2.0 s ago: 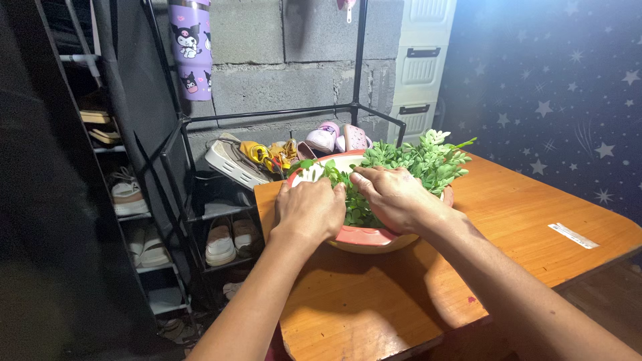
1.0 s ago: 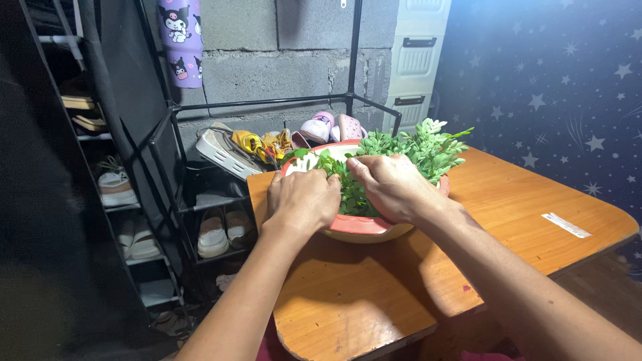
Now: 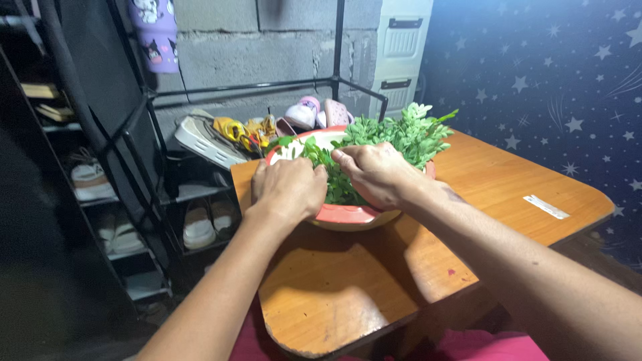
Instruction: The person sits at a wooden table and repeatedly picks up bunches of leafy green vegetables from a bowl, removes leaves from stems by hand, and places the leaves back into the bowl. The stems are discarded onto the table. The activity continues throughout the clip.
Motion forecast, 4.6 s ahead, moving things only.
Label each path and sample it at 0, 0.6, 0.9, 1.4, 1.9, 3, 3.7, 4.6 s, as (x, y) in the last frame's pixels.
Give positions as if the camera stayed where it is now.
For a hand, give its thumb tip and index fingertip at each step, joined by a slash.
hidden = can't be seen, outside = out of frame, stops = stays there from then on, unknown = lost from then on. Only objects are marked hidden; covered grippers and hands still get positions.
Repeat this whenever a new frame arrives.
bunch of leafy greens: (374, 154) (372, 162) (370, 165) (366, 164) (361, 167) stops
thin leafy sprig: hidden hidden hidden hidden (347, 110) (368, 122) (367, 104) (334, 95)
left hand: (322, 168)/(306, 181) (301, 153)/(304, 155) (308, 148)/(294, 146) (315, 145)/(305, 145) (321, 127)/(318, 127) (330, 143)/(320, 137) (329, 128)/(322, 124) (322, 150)/(322, 152)
right hand: (334, 153)/(343, 162) (342, 150)/(341, 148) (337, 144)/(338, 140) (336, 143)/(338, 137) (363, 121)/(360, 123) (368, 121)/(359, 132) (365, 107)/(356, 112) (332, 88)/(325, 108)

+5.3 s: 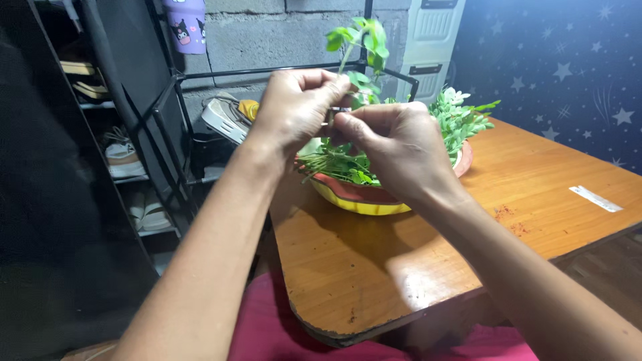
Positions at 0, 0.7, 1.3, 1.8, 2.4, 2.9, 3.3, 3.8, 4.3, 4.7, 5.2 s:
thin leafy sprig: (341, 72) (350, 82) (343, 84) (310, 82) (322, 79) (353, 102) (344, 118) (318, 110) (341, 101) (350, 98) (318, 115)
left hand: (347, 78)/(353, 97) (348, 92)/(351, 103) (344, 98)/(347, 104) (314, 92)/(316, 99) (317, 89)/(318, 94) (342, 109)/(339, 105) (319, 111)/(334, 107) (295, 106)/(302, 106) (327, 105)/(327, 103) (331, 95)/(330, 96) (309, 94)/(307, 99)
right hand: (339, 121)/(332, 129) (355, 107)/(350, 116) (351, 115)/(351, 127) (377, 130)/(378, 138) (401, 108)/(380, 126) (387, 88)/(381, 78) (366, 123)/(373, 120) (398, 126)/(401, 131) (385, 116)/(385, 122) (373, 106)/(373, 109) (395, 122)/(395, 125)

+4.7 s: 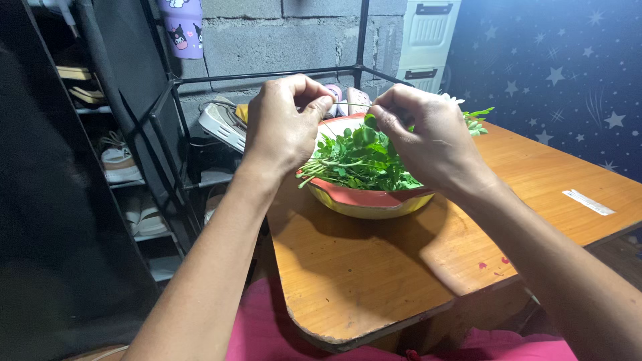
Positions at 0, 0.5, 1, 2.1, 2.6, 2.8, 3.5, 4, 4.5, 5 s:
yellow bowl with red rim: (374, 180) (374, 180) (374, 180) (374, 180) (374, 180) (374, 180) (374, 180) (374, 180) (380, 180) (421, 177)
bunch of leafy greens: (387, 152) (387, 152) (387, 152) (387, 152) (387, 152) (387, 152) (387, 152) (387, 152) (387, 152) (439, 137)
thin leafy sprig: (348, 103) (317, 120) (290, 114) (352, 98) (337, 102) (310, 89) (253, 171) (277, 191) (285, 202) (285, 202)
left hand: (330, 100)/(328, 101) (308, 99)/(305, 104) (274, 93)/(277, 97) (343, 107)/(338, 110) (326, 99)/(318, 111) (293, 100)/(291, 107) (252, 146)/(248, 141) (271, 165)/(282, 160) (344, 169)/(338, 161) (394, 139)/(385, 136)
right hand: (371, 111)/(371, 114) (392, 127)/(393, 130) (395, 137)/(398, 144) (364, 101)/(358, 112) (361, 115)/(363, 127) (379, 117)/(379, 129) (352, 169)/(368, 169) (357, 169)/(367, 179) (364, 165)/(386, 187) (421, 150)/(428, 168)

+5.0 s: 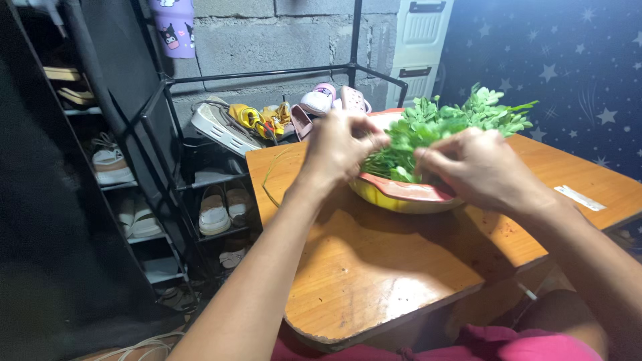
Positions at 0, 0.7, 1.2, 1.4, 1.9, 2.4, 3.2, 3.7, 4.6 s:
bunch of leafy greens: (431, 138) (421, 152) stops
long branched leafy sprig: (396, 140) (429, 72) (384, 113) (387, 110) (376, 117) (376, 115) (378, 127) (378, 128) (386, 99)
left hand: (388, 140)/(379, 136) (351, 88)/(353, 88) (338, 100)/(338, 95) (357, 112)/(351, 104) (360, 120)/(350, 115) (345, 136)/(342, 130) (327, 133)/(324, 131) (319, 130)/(316, 129) (336, 126)/(331, 125)
right hand: (415, 151)/(421, 168) (475, 85)/(471, 84) (407, 119)/(411, 114) (395, 116)/(397, 110) (383, 112)/(383, 108) (388, 113)/(391, 108) (414, 133)/(415, 131) (429, 133)/(426, 128) (423, 103)/(417, 86)

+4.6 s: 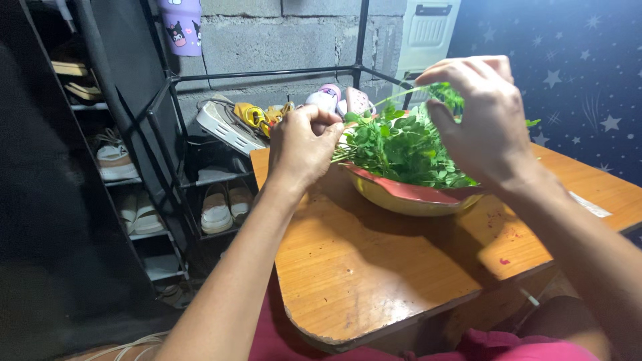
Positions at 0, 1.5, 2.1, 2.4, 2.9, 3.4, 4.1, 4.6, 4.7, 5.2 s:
long branched leafy sprig: (393, 97) (386, 153) (380, 151) (381, 152) (379, 155) (380, 153) (380, 159) (369, 158) (367, 162) (371, 157)
left hand: (342, 124)/(337, 123) (386, 71)/(377, 89) (384, 74)/(384, 80) (388, 75)/(390, 81) (408, 87)/(404, 91) (401, 80)/(395, 83) (409, 88)/(401, 90) (414, 98)/(417, 89) (417, 95)/(421, 90) (410, 95)/(401, 98)
right hand: (431, 101)/(425, 84) (402, 95)/(391, 107) (412, 88)/(407, 98) (412, 95)/(407, 104) (414, 98)/(405, 106) (421, 89)/(402, 101) (445, 103)/(447, 109) (452, 64)/(434, 83) (444, 76)/(438, 77) (426, 80)/(423, 86)

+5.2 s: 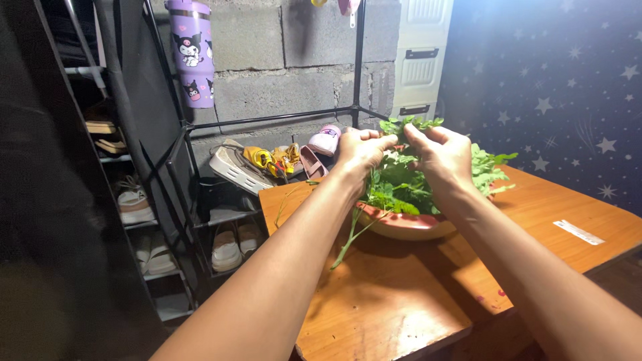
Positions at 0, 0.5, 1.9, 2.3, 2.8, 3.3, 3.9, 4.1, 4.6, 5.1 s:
long branched leafy sprig: (365, 196) (361, 197) (364, 157) (366, 156) (378, 152) (375, 158) (346, 179) (345, 185) (355, 156) (385, 152)
left hand: (397, 139)/(389, 141) (391, 135)/(379, 136) (388, 130)/(385, 138) (404, 130)/(399, 115) (417, 120)/(409, 121) (411, 134)/(403, 132) (367, 98)/(373, 98) (352, 104)/(365, 102) (350, 125)/(358, 126) (387, 164)/(381, 158)
right hand: (407, 129)/(405, 132) (398, 134)/(394, 138) (435, 128)/(432, 135) (438, 126)/(429, 130) (428, 127)/(414, 130) (418, 129)/(412, 131) (413, 140)/(408, 137) (379, 162)/(375, 157) (385, 161)/(387, 156) (404, 148)/(400, 156)

